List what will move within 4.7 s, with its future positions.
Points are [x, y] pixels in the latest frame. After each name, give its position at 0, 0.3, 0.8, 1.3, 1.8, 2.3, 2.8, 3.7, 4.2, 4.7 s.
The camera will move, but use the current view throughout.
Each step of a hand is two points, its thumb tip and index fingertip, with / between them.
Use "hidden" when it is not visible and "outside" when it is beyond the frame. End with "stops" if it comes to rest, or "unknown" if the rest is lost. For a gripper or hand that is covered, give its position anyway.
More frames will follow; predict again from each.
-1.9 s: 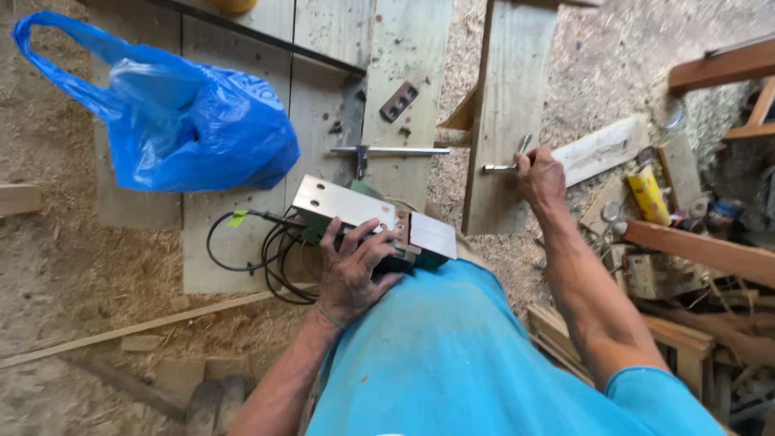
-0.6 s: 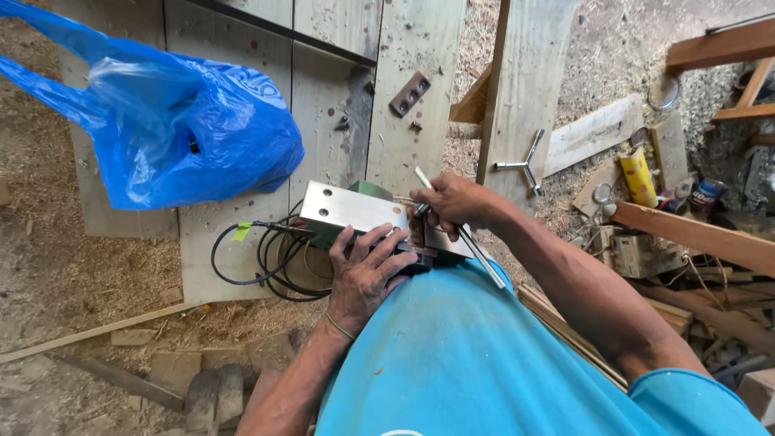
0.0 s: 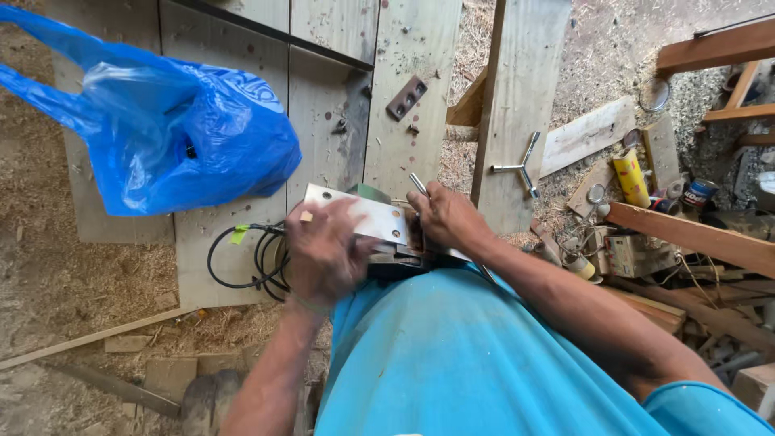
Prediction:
sliding T-handle socket wrench: [457, 234] [441, 205] [433, 202] [429, 204] [441, 193] [461, 214] [422, 196] [457, 245] [460, 262] [463, 266]
left hand: [385, 234]/[372, 213] [370, 198]/[349, 192] [422, 211]/[406, 213] [426, 226]/[410, 226] [437, 275]/[424, 265] [401, 260]/[393, 242] [410, 286]/[411, 265] [409, 282]/[409, 263] [412, 282]/[410, 264] [417, 234]/[418, 201]
right hand: [415, 192]/[432, 201] [413, 216]/[426, 206] [447, 223]/[451, 202] [448, 161]/[453, 166] [428, 166]/[427, 141] [487, 275]/[480, 248] [424, 190]/[437, 193] [426, 219]/[438, 228] [424, 227]/[428, 240] [428, 227]/[428, 226]

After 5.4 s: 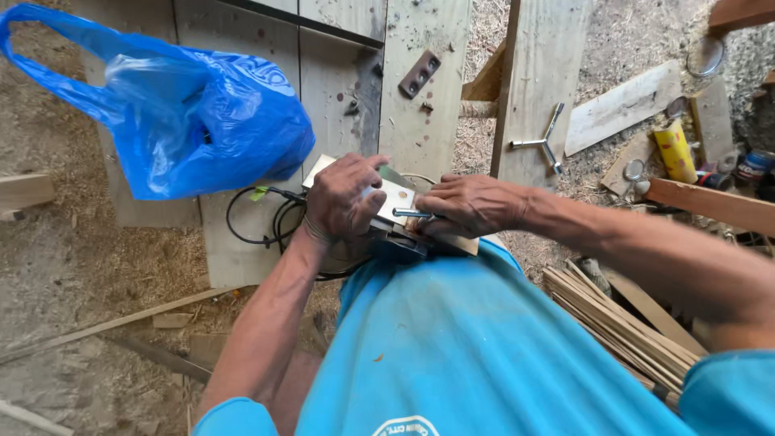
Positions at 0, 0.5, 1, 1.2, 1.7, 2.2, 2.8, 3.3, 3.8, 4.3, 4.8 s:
green electric planer with metal sole: [390, 203] [374, 205] [392, 235] [402, 236] [423, 257] [416, 252] [407, 244] [404, 254] [412, 247] [421, 250] [423, 242]
sliding T-handle socket wrench: [442, 217] [361, 172] [383, 256] [453, 276] [440, 245] [442, 187] [480, 219] [478, 227] [459, 177] [423, 175] [423, 175]
left hand: [384, 200]/[374, 189] [363, 181]/[341, 178] [361, 249]/[346, 256] [477, 312]/[477, 315] [444, 274]/[380, 270] [436, 272]/[375, 277] [422, 269]/[371, 279] [415, 268]/[365, 283] [421, 266]/[368, 276] [453, 278]/[434, 268] [453, 267]/[427, 246]
right hand: [434, 238]/[423, 216] [459, 222]/[434, 223] [461, 201]/[449, 195] [441, 197]/[445, 218] [473, 248]/[456, 247] [442, 215]/[436, 203] [439, 216]/[444, 210] [424, 224]/[437, 212] [441, 191]/[433, 179] [417, 198]/[419, 197] [426, 197]/[422, 193]

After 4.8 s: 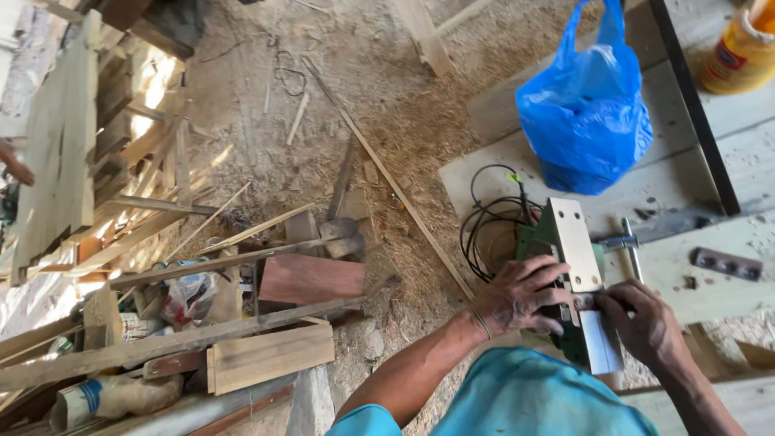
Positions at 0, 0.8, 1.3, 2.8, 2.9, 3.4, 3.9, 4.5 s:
green electric planer with metal sole: [580, 274] [578, 277] [584, 244] [582, 259] [582, 255] [583, 250] [584, 255] [589, 259]
sliding T-handle socket wrench: [637, 272] [629, 273] [677, 267] [624, 302] [631, 307] [642, 323] [596, 333] [729, 307]
left hand: [557, 334]/[568, 295] [555, 341]/[557, 304] [527, 301]/[561, 288] [526, 310]/[556, 310] [526, 310]/[556, 309] [527, 303]/[557, 300] stops
right hand: [605, 297]/[605, 295] [622, 261]/[630, 253] [650, 253]/[660, 266] [614, 304]/[605, 308] [605, 319]/[588, 309] [627, 317]/[633, 318] [599, 304]/[587, 321] [696, 315]/[683, 299]

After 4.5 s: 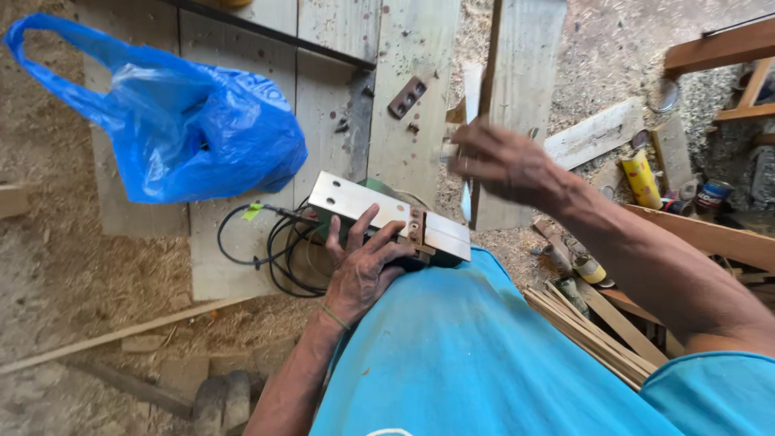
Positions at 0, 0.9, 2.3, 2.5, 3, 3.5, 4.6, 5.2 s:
green electric planer with metal sole: [387, 217] [384, 222] [402, 231] [417, 207] [424, 202] [394, 176] [412, 194] [417, 201]
sliding T-handle socket wrench: [469, 143] [671, 89] stops
left hand: [402, 278]/[409, 257] [423, 231]/[420, 227] [433, 230]/[416, 223] [443, 224]/[431, 214] [456, 202]/[448, 203] [443, 192]/[427, 185] [449, 200]/[439, 196] [464, 205]/[444, 204]
right hand: [461, 162]/[446, 163] [428, 213]/[419, 207] [437, 218]/[426, 219] [437, 203]/[433, 199] [444, 185]/[442, 180] [425, 158]/[428, 157] [431, 166]/[428, 163] [430, 168]/[429, 165]

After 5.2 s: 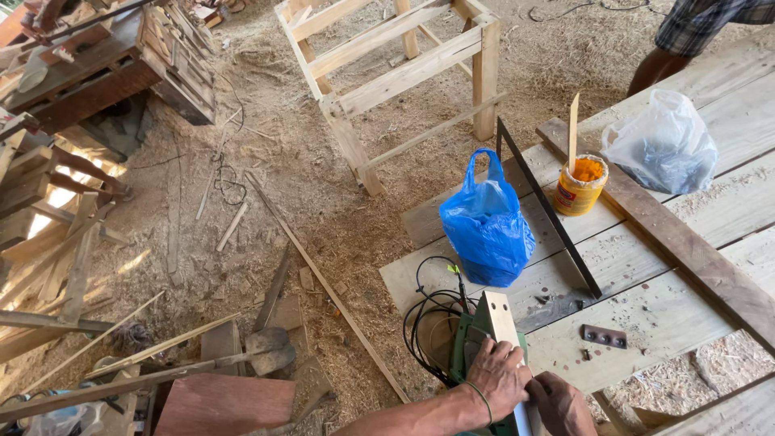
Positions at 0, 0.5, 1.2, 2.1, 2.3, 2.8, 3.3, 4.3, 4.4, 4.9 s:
green electric planer with metal sole: [504, 354] [501, 356] [499, 355] [504, 351] [502, 356] [507, 351] [505, 355] [490, 348] [489, 346] [489, 336]
left hand: [525, 397]/[514, 382] [525, 391]/[512, 371] [523, 401]/[508, 376] [514, 379]/[505, 379] [513, 380]/[503, 379] [516, 384]/[508, 380] [514, 393]/[511, 380] [494, 391]/[498, 372] [490, 384]/[491, 373] [492, 378]/[489, 368]
right hand: [533, 383]/[535, 384] [530, 386]/[534, 383] [526, 382]/[529, 383] [523, 381]/[524, 381] [520, 385]/[521, 381] [528, 391]/[525, 383] [524, 387]/[522, 379] [513, 379]/[509, 368] [512, 373]/[513, 369] [500, 373]/[500, 370]

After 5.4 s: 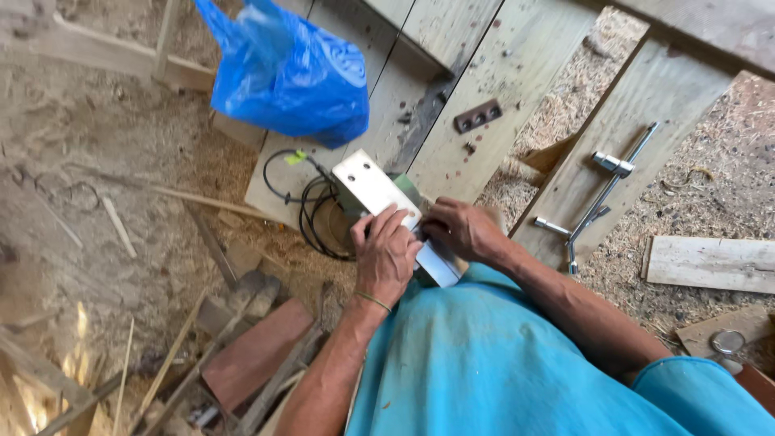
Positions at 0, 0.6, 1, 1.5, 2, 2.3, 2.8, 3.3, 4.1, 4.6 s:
left hand: [424, 243]/[410, 236] [434, 246]/[399, 225] [430, 241]/[396, 220] [430, 251]/[399, 230] [428, 255]/[410, 231] [426, 246]/[401, 235] [426, 244]/[406, 238] [424, 245]/[404, 242] [402, 246]/[403, 232] [419, 283]/[404, 243]
right hand: [425, 230]/[422, 222] [428, 217]/[425, 209] [427, 219]/[423, 213] [427, 221]/[431, 213] [426, 226]/[429, 221] [428, 224]/[427, 214] [428, 225]/[428, 218] [426, 232]/[422, 225] [424, 227]/[422, 210] [445, 207]/[441, 204]

